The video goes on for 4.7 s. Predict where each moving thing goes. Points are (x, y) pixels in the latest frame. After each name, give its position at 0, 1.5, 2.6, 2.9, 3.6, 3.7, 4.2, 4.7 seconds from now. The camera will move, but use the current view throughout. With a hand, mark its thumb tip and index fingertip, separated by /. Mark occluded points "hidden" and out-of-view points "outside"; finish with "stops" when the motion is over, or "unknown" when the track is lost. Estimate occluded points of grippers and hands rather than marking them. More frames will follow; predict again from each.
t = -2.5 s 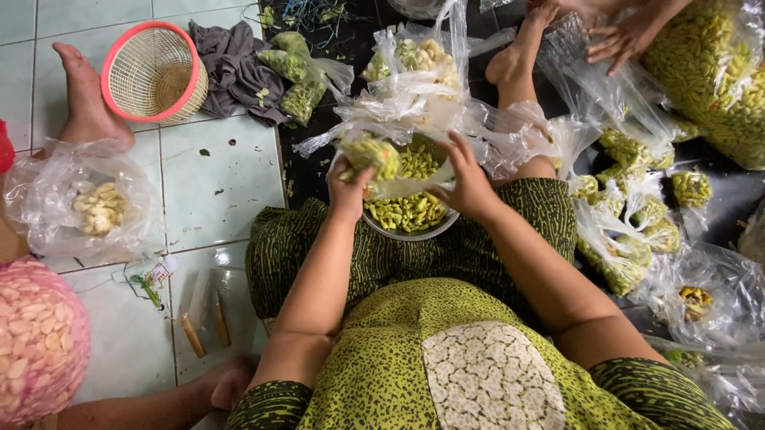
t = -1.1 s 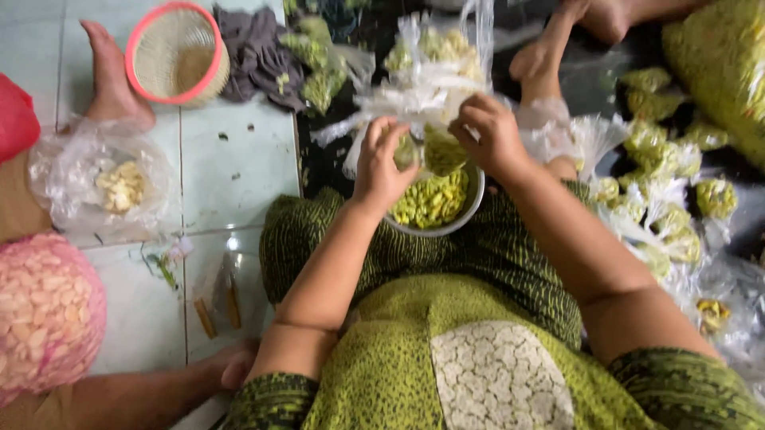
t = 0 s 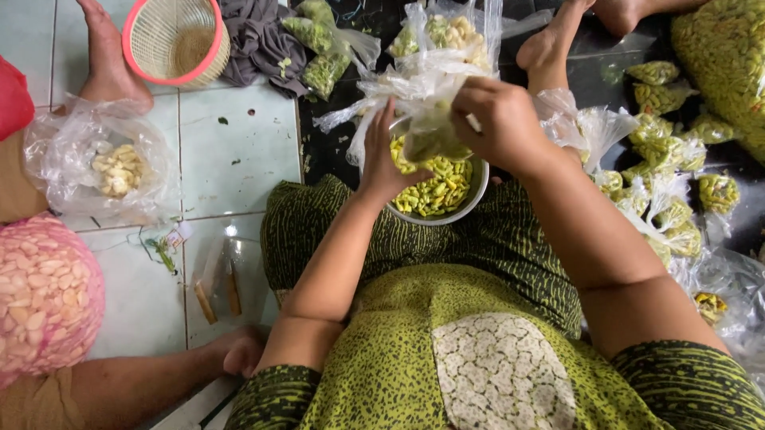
clear plastic bag of green chilies: (433, 131) (704, 68) (710, 70) stops
clear plastic bag of green chilies: (651, 131) (651, 131) (696, 120) (517, 141) (400, 148) (407, 150) (393, 147) (412, 166)
left hand: (437, 171)/(386, 101) (416, 182)/(406, 157) (419, 174)/(410, 158) (461, 242)/(476, 178) (417, 161)/(374, 126) (426, 164)/(384, 132) (375, 134)/(367, 149) (384, 147)/(384, 145)
right hand: (458, 111)/(457, 119) (717, 97)/(746, 122) (746, 69)/(734, 76) (585, 100)/(589, 115) (452, 168)/(496, 133) (418, 188)/(427, 141) (414, 170)/(417, 152) (418, 148)/(431, 154)

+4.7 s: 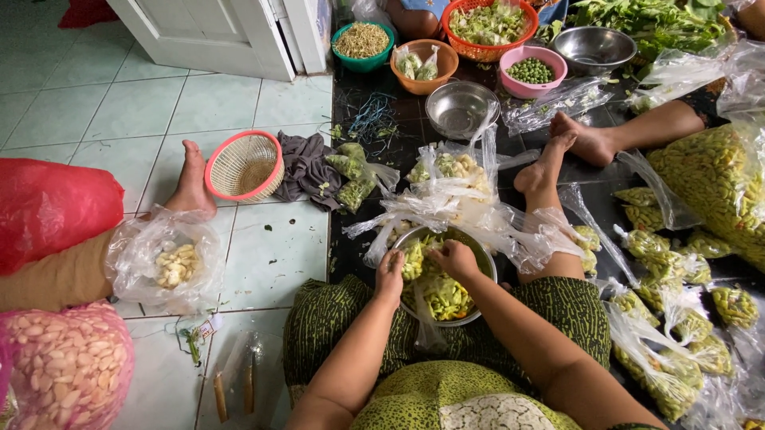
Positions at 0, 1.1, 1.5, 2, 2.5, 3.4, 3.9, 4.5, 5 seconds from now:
clear plastic bag of green chilies: (424, 265) (428, 266) (444, 247) (441, 263) (444, 271) (446, 241) (443, 245) stops
left hand: (400, 248)/(400, 247) (409, 254)/(413, 251) (421, 243)/(429, 239) (428, 243)/(434, 239) (426, 245)/(433, 252) (430, 267)/(435, 261) (433, 272)/(426, 253) (424, 251)/(428, 247) (417, 249)/(426, 248)
right hand: (430, 250)/(442, 256) (442, 241)/(440, 242) (452, 216)/(451, 217) (440, 238)/(435, 238) (432, 257)/(437, 254) (461, 213)/(463, 217) (455, 216)/(459, 223) (454, 216)/(461, 226) (457, 211)/(461, 216)

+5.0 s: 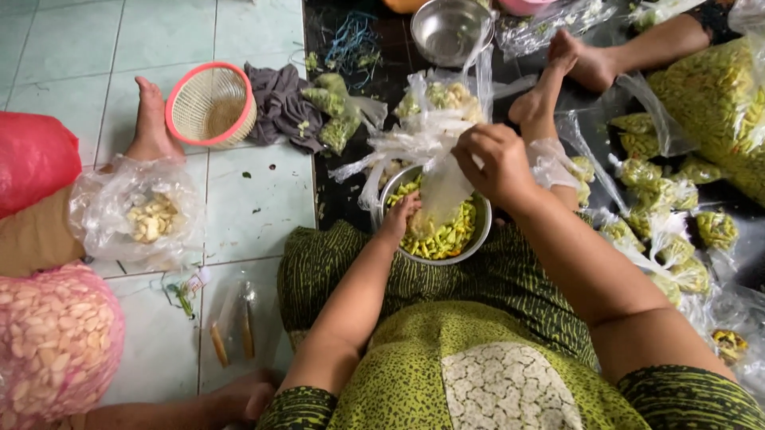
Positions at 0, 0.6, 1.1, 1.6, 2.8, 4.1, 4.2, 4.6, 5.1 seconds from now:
clear plastic bag of green chilies: (443, 191) (528, 119) (701, 136) hidden (651, 143) stops
clear plastic bag of green chilies: (580, 176) (580, 176) (580, 176) (580, 176) (583, 183) (495, 144) (462, 170) (406, 192) (415, 197)
left hand: (409, 193)/(418, 191) (407, 199)/(416, 198) (410, 198)/(414, 197) (417, 196)/(419, 192) (422, 203)/(419, 194) (453, 233)/(459, 208) (437, 219)/(456, 200) (401, 194)/(389, 177) (428, 213)/(404, 185)
right hand: (455, 149)/(460, 154) (602, 79)/(595, 93) (707, 182)/(710, 179) (667, 178)/(673, 193) (558, 173)/(562, 157) (559, 107)/(551, 106) (507, 149)/(505, 144) (463, 216)/(469, 194) (419, 208)/(419, 184)

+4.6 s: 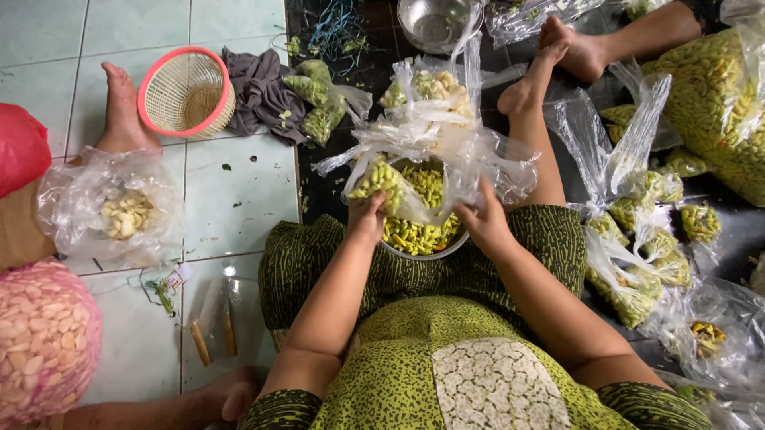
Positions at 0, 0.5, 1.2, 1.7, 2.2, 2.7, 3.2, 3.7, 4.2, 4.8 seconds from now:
clear plastic bag of green chilies: (388, 188) (399, 192) (409, 198) (419, 191) (424, 204) (417, 182) (433, 157) (433, 158) (425, 166) (417, 159)
left hand: (384, 189)/(373, 171) (413, 207)/(388, 179) (375, 183)/(372, 171) (398, 177)/(396, 175) (408, 178)/(408, 179) (424, 200)/(407, 199) (399, 195)/(404, 205) (422, 211)/(384, 171) (405, 206)/(413, 201) (395, 183)/(410, 181)
right hand: (447, 212)/(453, 190) (403, 203)/(403, 178) (428, 181)/(427, 183) (432, 158)/(429, 161) (414, 184)/(415, 181) (424, 154)/(431, 156) (457, 125)/(466, 130) (446, 142)/(453, 150) (450, 135)/(454, 142) (440, 135)/(443, 143)

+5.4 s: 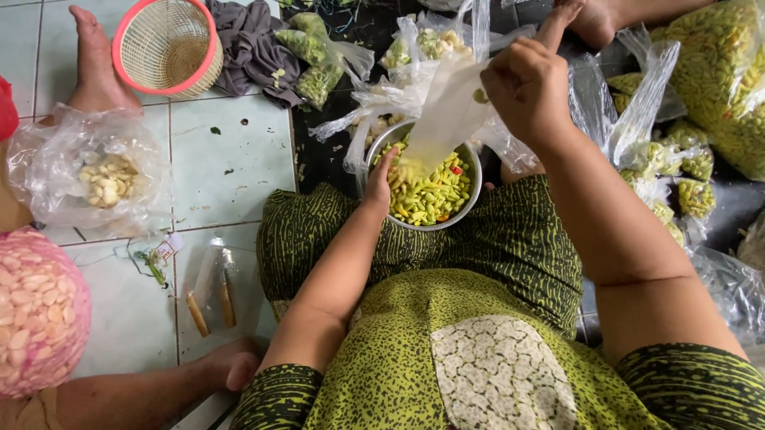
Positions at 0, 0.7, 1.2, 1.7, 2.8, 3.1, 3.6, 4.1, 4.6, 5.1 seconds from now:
clear plastic bag of green chilies: (442, 117) (738, 75) (634, 87) stops
small knotted packet of green chilies: hidden hidden (596, 203) (589, 198) (463, 222) (444, 235) (523, 149) (641, 176) (627, 181) (627, 181)
clear plastic bag of green chilies: hidden (618, 245) (618, 245) (618, 245) (618, 245) (618, 245) (618, 245) (618, 245) (622, 241) (568, 134)
left hand: (389, 151)/(398, 147) (417, 187)/(404, 157) (415, 185)/(402, 159) (409, 187)/(397, 163) (466, 210)/(471, 187) (460, 197)/(457, 195) (414, 169)/(412, 173) (405, 174)/(405, 173) (407, 174)/(405, 172) (451, 185)/(469, 187)
right hand: (493, 68)/(496, 81) (756, 128)/(749, 128) (581, 222)/(613, 192) (593, 183)/(597, 182) (469, 206)/(479, 199) (487, 200)/(491, 206) (577, 97)/(561, 108) (631, 184)/(665, 159) (650, 211)/(648, 207) (659, 86)/(656, 81)

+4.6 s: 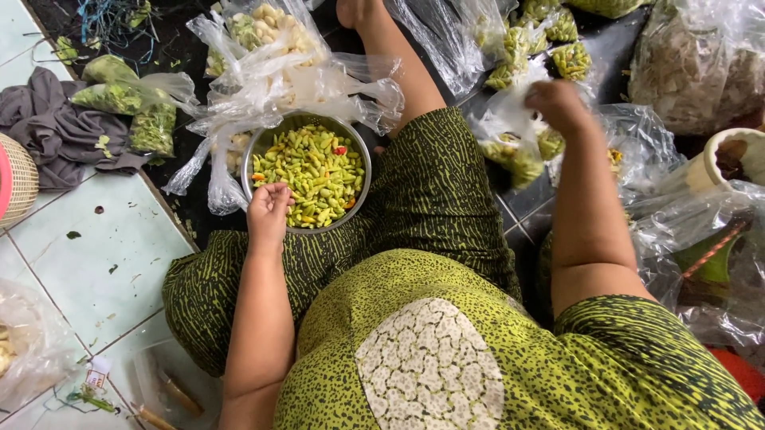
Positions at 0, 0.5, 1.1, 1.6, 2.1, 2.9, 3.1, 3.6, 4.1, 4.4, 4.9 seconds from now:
clear plastic bag of green chilies: (514, 146) (381, 99) (277, 186) (284, 171) (300, 176) (310, 164) (301, 146) (277, 151) (268, 169) (280, 172) (296, 171)
left hand: (286, 188)/(285, 185) (320, 186)/(349, 171) (251, 174)/(240, 164) (278, 169)/(267, 167) (276, 187)/(275, 183) (270, 172)/(270, 173) (256, 154)/(255, 157) (245, 127)/(247, 128) (231, 123)/(226, 121) (252, 134)/(248, 134) (262, 139)/(258, 139)
right hand: (524, 107)/(522, 104) (433, 14)/(430, 8) (330, 187)/(320, 182) (279, 149)/(279, 131) (264, 150)/(263, 150) (291, 126)/(295, 121) (300, 103)/(302, 96) (280, 81)/(289, 89) (268, 111)/(281, 111) (269, 117)/(274, 108) (298, 141)/(310, 99)

